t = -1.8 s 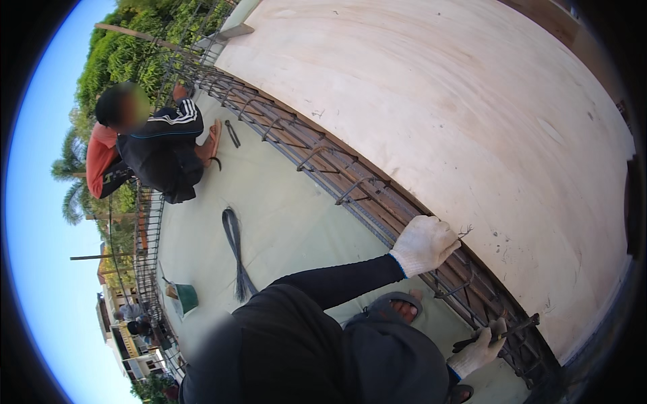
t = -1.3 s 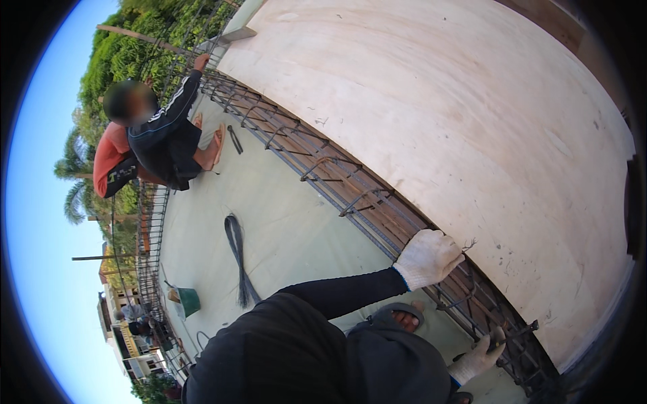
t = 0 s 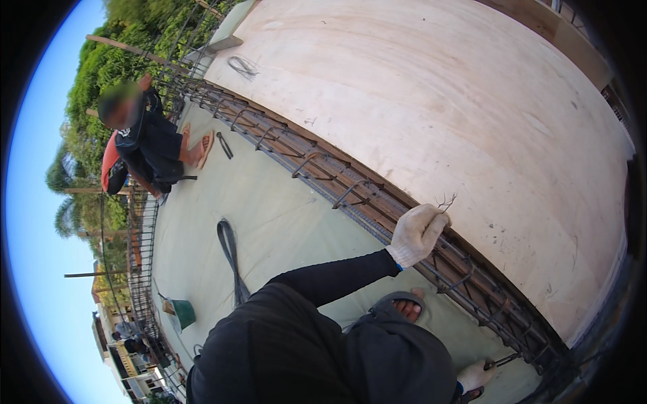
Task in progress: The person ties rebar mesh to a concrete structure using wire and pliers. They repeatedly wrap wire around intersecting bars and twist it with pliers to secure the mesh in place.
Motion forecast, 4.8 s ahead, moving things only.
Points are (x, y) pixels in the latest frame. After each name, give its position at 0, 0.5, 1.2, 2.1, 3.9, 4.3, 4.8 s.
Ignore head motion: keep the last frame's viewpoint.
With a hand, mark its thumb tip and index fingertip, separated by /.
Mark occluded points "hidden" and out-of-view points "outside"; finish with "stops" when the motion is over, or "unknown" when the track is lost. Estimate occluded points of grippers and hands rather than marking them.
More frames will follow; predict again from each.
black steel pincer pliers: (500, 362) (504, 366) (517, 368) hidden outside stops
short bent tie wire: (446, 204) (446, 204) (444, 205) (483, 285) (513, 366) outside outside
left hand: (441, 217)/(441, 224) (442, 220)/(442, 224) (444, 221)/(444, 224) (478, 292)/(473, 301) (482, 401)/(474, 392) outside outside
right hand: (485, 362)/(490, 360) (490, 362)/(495, 360) (515, 368)/(527, 358) (485, 377)/(487, 373) (577, 351)/(569, 336) outside/(522, 395) (524, 381)/(533, 388)

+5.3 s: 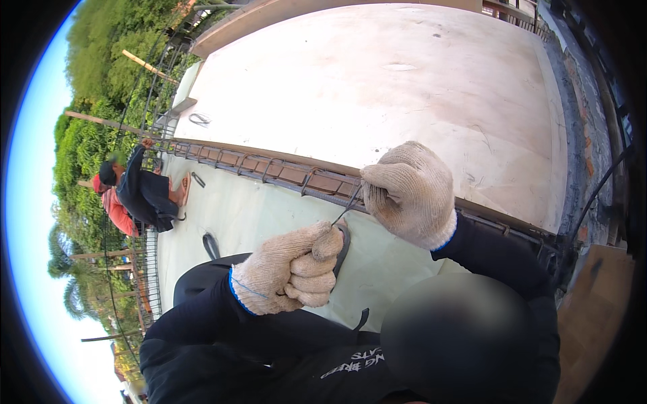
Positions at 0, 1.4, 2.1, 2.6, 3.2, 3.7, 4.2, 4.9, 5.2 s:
short bent tie wire: (346, 209) (362, 216) (367, 212) (362, 225) (363, 233) (357, 205) stops
left hand: (321, 215)/(314, 252) (330, 222)/(334, 222) (352, 234)/(352, 226) (349, 236)/(348, 228) (349, 243)/(348, 230) (339, 215)/(336, 203) (344, 221)/(339, 206) (346, 227)/(343, 211) (345, 226)/(340, 209)
right hand: (366, 177)/(362, 170) (384, 212)/(377, 193) (377, 223)/(382, 208) (371, 232)/(368, 222) (377, 222)/(363, 230) (426, 236)/(422, 231) (414, 238)/(412, 233) (401, 239)/(403, 229) (384, 232)/(380, 215)

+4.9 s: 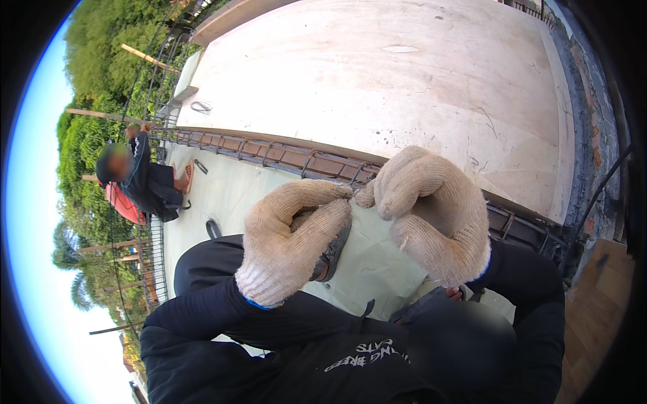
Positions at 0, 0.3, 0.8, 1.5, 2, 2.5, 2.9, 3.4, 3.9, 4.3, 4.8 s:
short bent tie wire: (354, 189) (350, 191) (351, 199) (357, 201) (358, 197) (351, 197) (347, 193) (361, 196) (501, 90) hidden hidden
left hand: (339, 209)/(336, 193) (336, 208)/(332, 190) (342, 217)/(340, 199) (355, 223)/(348, 200) (350, 221)/(347, 197) (328, 199)/(336, 194) (339, 213)/(336, 200) (352, 215)/(351, 216) (359, 259)/(359, 259) (426, 315)/(427, 290) (398, 184)/(404, 183)
right hand: (395, 222)/(396, 211) (378, 215)/(373, 197) (359, 214)/(358, 193) (359, 215)/(362, 196) (367, 210)/(370, 192) (365, 212)/(370, 199) (362, 210)/(358, 193) (374, 184)/(369, 183) (468, 101)/(449, 89) (208, 200)/(214, 157) (387, 180)/(377, 169)

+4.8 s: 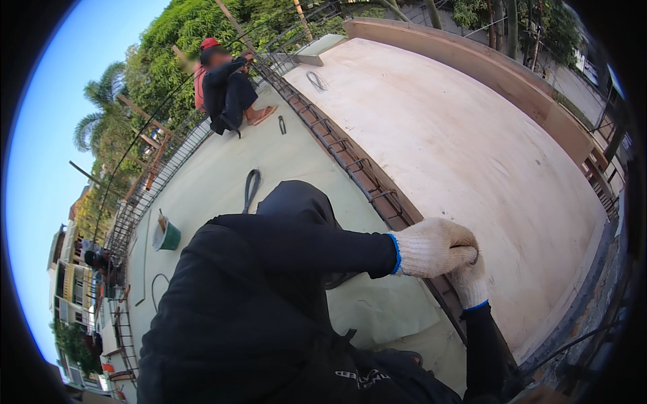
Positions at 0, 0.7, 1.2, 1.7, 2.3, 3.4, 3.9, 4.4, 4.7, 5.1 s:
short bent tie wire: hidden (450, 307) (452, 320) (458, 333) (447, 353) (460, 377) (471, 361) (474, 362) (471, 358) (467, 350)
left hand: (471, 254)/(467, 257) (445, 308)/(443, 313) (449, 312)/(447, 323) (442, 335)/(438, 341) (438, 351)/(431, 355) (441, 356)/(463, 342) (449, 350)/(453, 332) (456, 347)/(455, 335) stops
right hand: (447, 250)/(444, 238) (453, 310)/(454, 306) (459, 322)/(460, 328) (467, 341)/(466, 342) (440, 362)/(440, 363) (451, 390)/(446, 392) (462, 368)/(456, 371) (471, 365)/(466, 371) (471, 359)/(465, 365) (471, 354)/(465, 359)

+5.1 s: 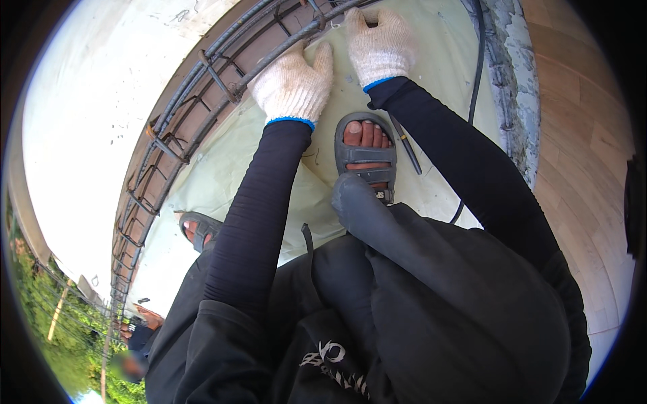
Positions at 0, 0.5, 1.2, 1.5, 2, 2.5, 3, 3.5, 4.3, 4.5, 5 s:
short bent tie wire: (341, 21) (338, 22) (332, 27) (333, 24) (334, 26) (335, 33) (346, 40) (354, 35) (354, 31) stops
left hand: (329, 46)/(302, 44) (326, 48)/(297, 44) (327, 47)/(306, 42) (329, 51)/(303, 45) (324, 53)/(300, 49) (330, 55)/(303, 50) (335, 58)/(311, 55) (335, 57)/(311, 51) (329, 60)/(306, 51) (327, 59)/(304, 46) (325, 72)/(299, 46)
right hand: (348, 13)/(361, 21) (342, 32)/(352, 26) (334, 43)/(338, 35) (338, 30)/(346, 28) (337, 30)/(342, 23) (345, 37)/(351, 34) (342, 42)/(353, 44) (353, 35)/(354, 37) (340, 27)/(352, 34) (338, 29)/(351, 35) (351, 44)/(362, 48)

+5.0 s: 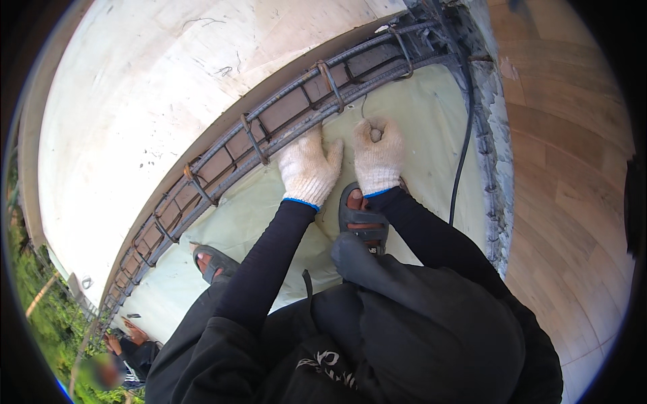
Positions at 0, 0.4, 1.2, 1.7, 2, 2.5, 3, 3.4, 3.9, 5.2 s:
short bent tie wire: (363, 105) (374, 116) (124, 176) (123, 58) (101, 78) (122, 2) hidden hidden hidden (165, 112)
left hand: (337, 144)/(318, 118) (353, 171)/(344, 150) (94, 215)/(98, 208) (104, 86)/(110, 92) (91, 95)/(98, 93) (119, 11)/(120, 10) outside (252, 10)/(260, 7) outside (180, 98)/(175, 94)
right hand: (359, 122)/(368, 124) (352, 154)/(364, 151) (354, 84)/(360, 75) (275, 77)/(282, 76) (216, 72)/(220, 73) (206, 89)/(221, 99) (203, 32)/(223, 31) (200, 160)/(214, 167) (113, 197)/(123, 192) (147, 126)/(155, 127)

